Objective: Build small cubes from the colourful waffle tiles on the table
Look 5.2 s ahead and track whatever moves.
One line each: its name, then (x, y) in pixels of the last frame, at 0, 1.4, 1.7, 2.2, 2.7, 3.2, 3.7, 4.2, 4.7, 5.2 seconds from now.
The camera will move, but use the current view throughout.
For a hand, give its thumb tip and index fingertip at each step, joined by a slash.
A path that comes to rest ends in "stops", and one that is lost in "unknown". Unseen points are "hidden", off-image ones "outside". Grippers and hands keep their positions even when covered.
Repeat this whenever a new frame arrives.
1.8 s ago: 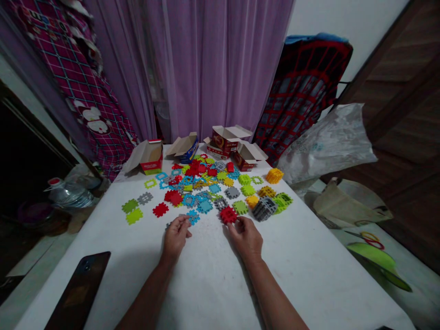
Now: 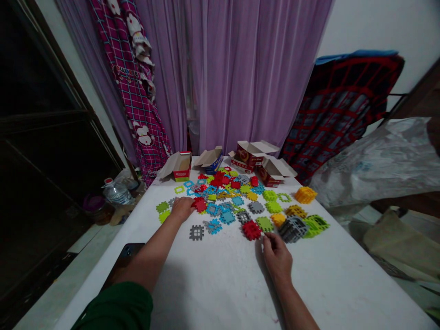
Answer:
red waffle tile with open slots: (199, 204) (234, 244) (236, 245) (237, 232) (237, 236) (254, 228) stops
left hand: (193, 207)/(195, 206) (229, 237)/(228, 238) (232, 248)/(230, 251) (238, 238)/(235, 237) (237, 236)/(236, 242) (225, 232)/(226, 232) (224, 232)/(224, 232) (246, 234)/(247, 227) (245, 225)/(251, 223) (246, 224)/(252, 221)
right hand: (265, 237)/(264, 235) (243, 251)/(238, 237) (248, 244)/(242, 235) (242, 245)/(243, 240) (239, 246)/(244, 241) (255, 233)/(261, 233) (254, 235)/(261, 233) (268, 240)/(263, 235) (265, 239)/(258, 236) (265, 239)/(260, 236)

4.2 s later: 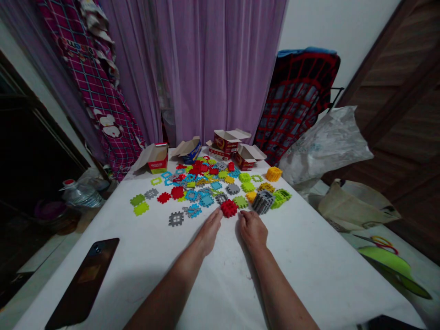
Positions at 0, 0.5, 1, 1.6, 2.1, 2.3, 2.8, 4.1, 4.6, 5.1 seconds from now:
solid red waffle tile: (164, 197) (164, 197) (164, 197) hidden hidden hidden hidden (163, 195) (168, 204) (177, 202)
solid red waffle tile: (177, 192) (177, 192) (177, 192) (178, 192) (176, 192) (176, 192) (174, 193) (178, 205) stops
left hand: (223, 211)/(224, 207) (222, 204)/(228, 203) (223, 203)/(228, 201) (177, 200)/(178, 192) (173, 201)/(174, 192) (173, 199)/(174, 193) (172, 200)/(171, 190) (162, 201)/(161, 203) (163, 199)/(167, 202) (175, 201)/(175, 198)

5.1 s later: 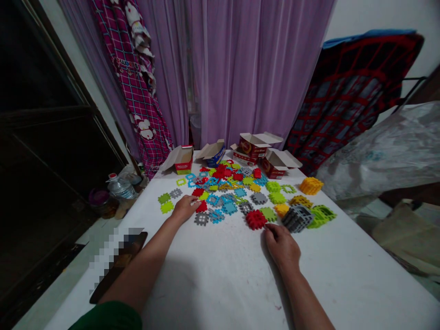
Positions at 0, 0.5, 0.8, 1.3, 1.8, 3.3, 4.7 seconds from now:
solid red waffle tile: (198, 192) (198, 192) (198, 192) (199, 192) (198, 187) (201, 203) (200, 204)
left hand: (198, 203)/(198, 199) (200, 209)/(197, 201) (200, 210)/(198, 200) (194, 198)/(198, 194) (194, 192)/(195, 192) (200, 210)/(203, 199) (195, 205)/(195, 196)

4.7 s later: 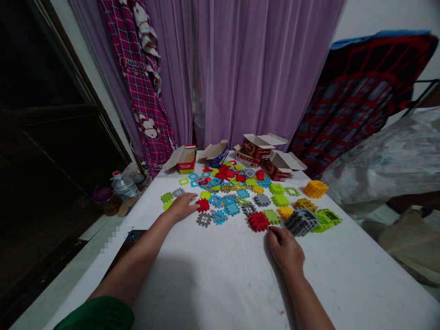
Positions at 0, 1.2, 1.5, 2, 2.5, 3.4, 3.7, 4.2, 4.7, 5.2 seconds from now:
solid lime waffle tile: (167, 205) (182, 200) (193, 203) (240, 225) (250, 226) (270, 191) (279, 192) (279, 195) (282, 197) (283, 196)
left hand: (197, 205)/(197, 196) (181, 203)/(183, 202) (188, 198)/(189, 198) (238, 219)/(237, 218) (246, 219)/(244, 219) (270, 187)/(264, 188) (278, 188)/(272, 187) (279, 192)/(274, 192) (282, 200)/(278, 192) (284, 206)/(280, 196)
right hand: (270, 232)/(268, 229) (272, 232)/(269, 228) (273, 231)/(271, 227) (251, 237)/(255, 224) (251, 236)/(256, 226) (303, 245)/(299, 243) (311, 245)/(306, 245) stops

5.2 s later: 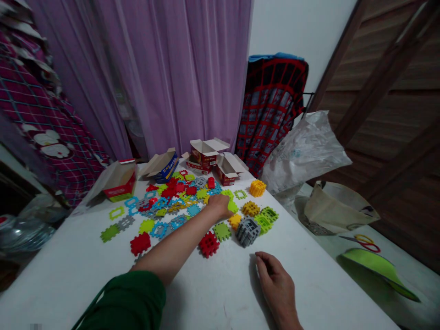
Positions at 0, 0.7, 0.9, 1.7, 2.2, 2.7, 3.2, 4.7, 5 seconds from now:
lime square frame tile: (116, 213) (118, 214) (119, 214) (172, 231) (221, 252) (242, 268) (249, 260) (266, 220) (263, 219)
left hand: (234, 217)/(229, 205) (115, 221)/(116, 216) (116, 221)/(115, 221) (165, 226)/(164, 231) (209, 250)/(214, 250) (229, 262)/(237, 259) (240, 261)/(239, 262) (208, 252)/(209, 243) (199, 255)/(200, 246)
right hand: (257, 259)/(255, 258) (254, 261)/(255, 258) (254, 262)/(255, 259) (255, 260)/(255, 255) (233, 256)/(224, 249) (251, 276)/(233, 261) (253, 276)/(257, 256) (273, 228)/(278, 227) (267, 227)/(272, 226)

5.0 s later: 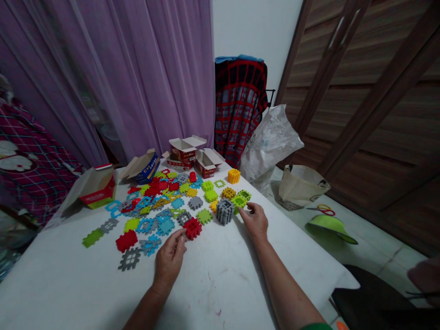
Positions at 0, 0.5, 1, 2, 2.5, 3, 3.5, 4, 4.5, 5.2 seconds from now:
solid green waffle tile: (93, 237) (93, 237) (93, 237) (88, 239) (104, 237) (136, 220) (170, 215) (192, 206) (198, 208) (203, 214)
solid grey waffle tile: (109, 225) (109, 225) (109, 225) (106, 231) (116, 236) stops
left hand: (183, 237)/(184, 231) (180, 235)/(181, 230) (153, 233)/(155, 226) (82, 244)/(84, 247) (96, 230)/(101, 230) (130, 221)/(128, 220) (166, 217)/(163, 213) (190, 206)/(188, 204) (197, 204)/(192, 205) (197, 213)/(195, 216)
right hand: (240, 206)/(246, 205) (238, 207)/(244, 205) (251, 208)/(251, 209) (250, 212)/(252, 212) (250, 212)/(251, 212) (250, 212)/(252, 212) (249, 213)/(249, 213) (249, 211)/(249, 212) stops

